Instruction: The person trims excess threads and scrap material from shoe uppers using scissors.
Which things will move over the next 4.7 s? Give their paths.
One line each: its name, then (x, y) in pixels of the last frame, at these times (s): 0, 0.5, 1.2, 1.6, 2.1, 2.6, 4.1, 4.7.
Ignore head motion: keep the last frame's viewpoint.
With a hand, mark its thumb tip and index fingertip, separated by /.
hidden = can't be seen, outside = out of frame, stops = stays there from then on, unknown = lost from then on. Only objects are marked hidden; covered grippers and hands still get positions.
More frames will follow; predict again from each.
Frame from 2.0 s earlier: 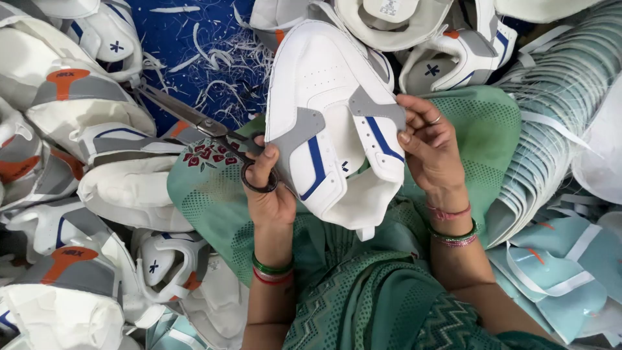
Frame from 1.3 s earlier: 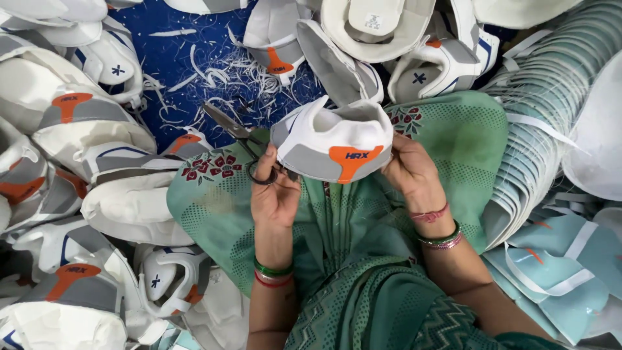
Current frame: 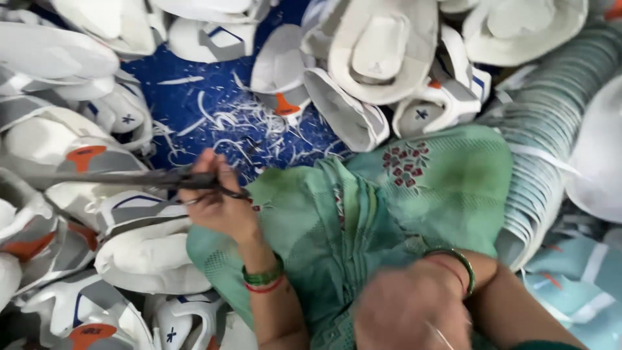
large metal scissors: (160, 179) (174, 161) (339, 180) (398, 191) (389, 198) (343, 162) (231, 209) (325, 226)
white and grey shoe upper with orange heel: (282, 70) (268, 95) (495, 93) (538, 82) (541, 104) (539, 121) (310, 159) (333, 186)
left hand: (222, 162)/(204, 161) (232, 160)/(218, 159) (365, 218)/(362, 202) (389, 255)/(415, 236) (393, 253)/(406, 236) (389, 212)/(378, 171) (315, 241)/(297, 201) (353, 255)/(343, 232)
right hand: outside (276, 112)/(283, 108) outside/(598, 81) (619, 106)/outside outside (528, 188)/(469, 169) (365, 238)/(359, 234) (406, 184)/(386, 170)

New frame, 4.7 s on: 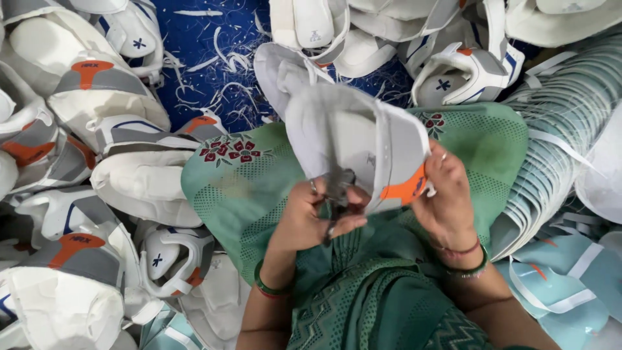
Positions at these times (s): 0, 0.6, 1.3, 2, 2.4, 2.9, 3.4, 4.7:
large metal scissors: (337, 190) (337, 214) (364, 221) (369, 226) (365, 215) (367, 210) (363, 209) (340, 218)
white and grey shoe upper with orange heel: (358, 146) (395, 119) (394, 108) (389, 128) (387, 110) (389, 101) (377, 100) (405, 100)
left hand: (361, 224)/(355, 199) (333, 251)/(339, 228) (349, 271)/(364, 240) (347, 269)/(355, 254) (344, 264)/(341, 237) (347, 264)/(343, 231) (343, 266)/(342, 231) (330, 263)/(342, 229)
right hand: (429, 160)/(409, 143) (457, 155)/(449, 115) (429, 179)/(438, 120) (455, 152)/(424, 125) (432, 169)/(414, 135) (426, 166)/(417, 132) (415, 175)/(410, 140) (418, 175)/(419, 135)

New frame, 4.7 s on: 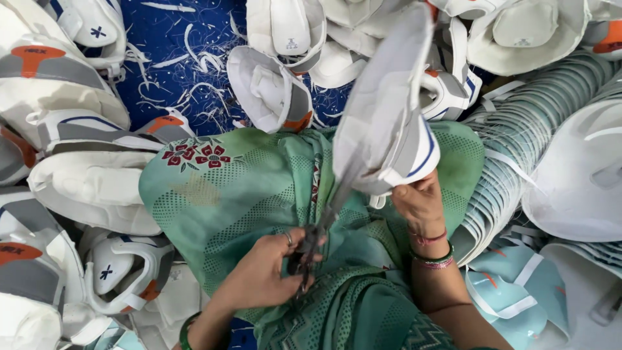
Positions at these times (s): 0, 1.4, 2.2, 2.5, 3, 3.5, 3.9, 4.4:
large metal scissors: (321, 228) (323, 220) (293, 191) (306, 220) (334, 233) (341, 223) (343, 222) (336, 227)
white and grey shoe upper with orange heel: (389, 117) (375, 133) (371, 138) (369, 137) (370, 135) (371, 122) (385, 114) (373, 117)
left hand: (309, 275)/(322, 240) (319, 272)/(332, 237) (308, 246)/(309, 226) (307, 263)/(317, 243) (297, 279)/(298, 256) (313, 273)/(309, 251) (319, 270)/(323, 251) (298, 274)/(303, 247)
right hand: (397, 190)/(400, 151) (362, 210)/(362, 191) (365, 212)/(366, 183) (408, 167)/(390, 143) (433, 160)/(403, 150) (399, 190)/(393, 151) (403, 188)/(405, 145) (414, 193)/(407, 163)

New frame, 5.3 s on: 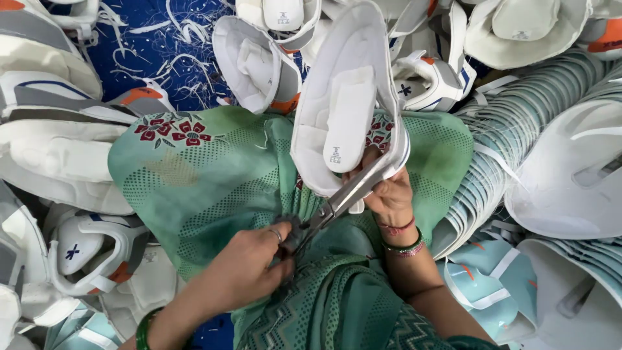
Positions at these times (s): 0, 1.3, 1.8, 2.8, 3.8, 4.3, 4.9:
large metal scissors: (324, 214) (314, 124) (300, 208) (323, 203) (264, 154) (231, 99) (259, 130)
white and grey shoe upper with orange heel: (350, 107) (368, 138) (375, 118) (371, 116) (367, 127) (363, 114) (352, 97)
left hand: (288, 265)/(288, 240) (338, 179)/(324, 160) (265, 248)/(278, 202) (287, 248)/(281, 234) (274, 197)/(263, 167) (287, 143)/(277, 137) (310, 166)/(301, 160)
right hand: (383, 189)/(375, 162) (377, 176)/(383, 147) (446, 142)/(431, 101) (417, 170)/(424, 124) (445, 118)/(415, 101) (442, 97)/(402, 73) (369, 130)/(382, 109)

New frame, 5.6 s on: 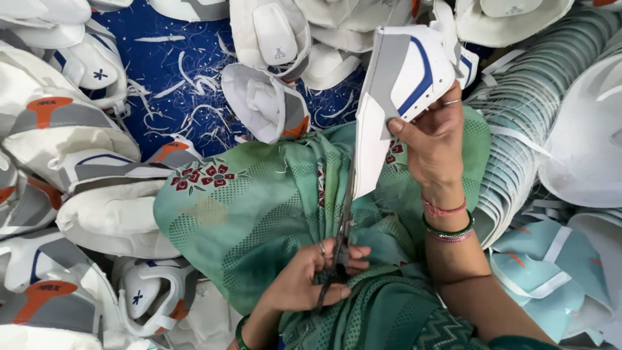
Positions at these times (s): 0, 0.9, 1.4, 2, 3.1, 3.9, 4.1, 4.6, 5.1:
large metal scissors: (344, 228) (345, 227) (343, 220) (329, 207) (366, 156) (371, 173) (376, 174) (377, 174) (389, 174)
white and grey shoe upper with orange heel: (398, 97) (387, 110) (381, 118) (370, 124) (442, 129) (447, 140) stops
left hand: (346, 292)/(356, 256) (353, 281)/(355, 260) (351, 278)/(357, 256) (344, 264)/(348, 242) (392, 199)/(383, 183) (336, 174)/(344, 159) (341, 173)/(346, 159) (341, 172)/(349, 159) (352, 176)/(359, 161)
right hand: (389, 123)/(428, 72) (378, 150)/(410, 100) (374, 159)/(399, 106) (366, 176)/(384, 126) (441, 149)/(446, 121) (456, 182)/(456, 174) (452, 183)/(448, 176) (477, 183)/(489, 176) (481, 181)/(481, 185)

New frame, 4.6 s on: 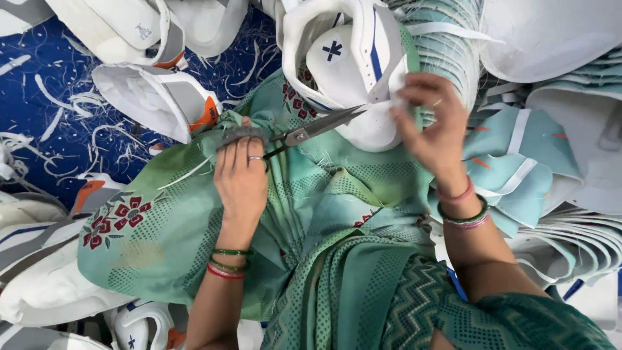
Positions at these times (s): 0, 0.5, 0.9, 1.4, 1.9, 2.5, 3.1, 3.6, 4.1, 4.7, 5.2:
large metal scissors: (294, 137) (306, 132) (254, 122) (258, 122) (232, 120) (284, 47) (270, 124) (275, 117) (277, 124) (262, 75) (282, 91)
white and grey shoe upper with orange heel: (348, 70) (348, 70) (349, 68) (367, 81) (334, 78) (371, 85) (366, 80) (365, 79) (365, 81) (361, 79) (366, 83)
left hand: (255, 153)/(255, 136) (269, 153)/(266, 133) (263, 150)/(248, 150) (328, 165)/(303, 150) (307, 158)/(291, 148) (305, 102)/(295, 78) (231, 137)/(229, 118) (237, 127)/(235, 115) (238, 135)/(238, 118) (281, 122)/(259, 105) (278, 137)/(268, 111)
right hand: (395, 108)/(404, 94) (403, 100)/(405, 104) (333, 132)/(335, 93) (429, 92)/(415, 64) (398, 94)/(394, 91) (340, 109)/(334, 77) (348, 88)/(348, 85) (365, 81)/(365, 88) (353, 103)/(355, 99) (352, 157)/(338, 147) (346, 79)/(347, 76)

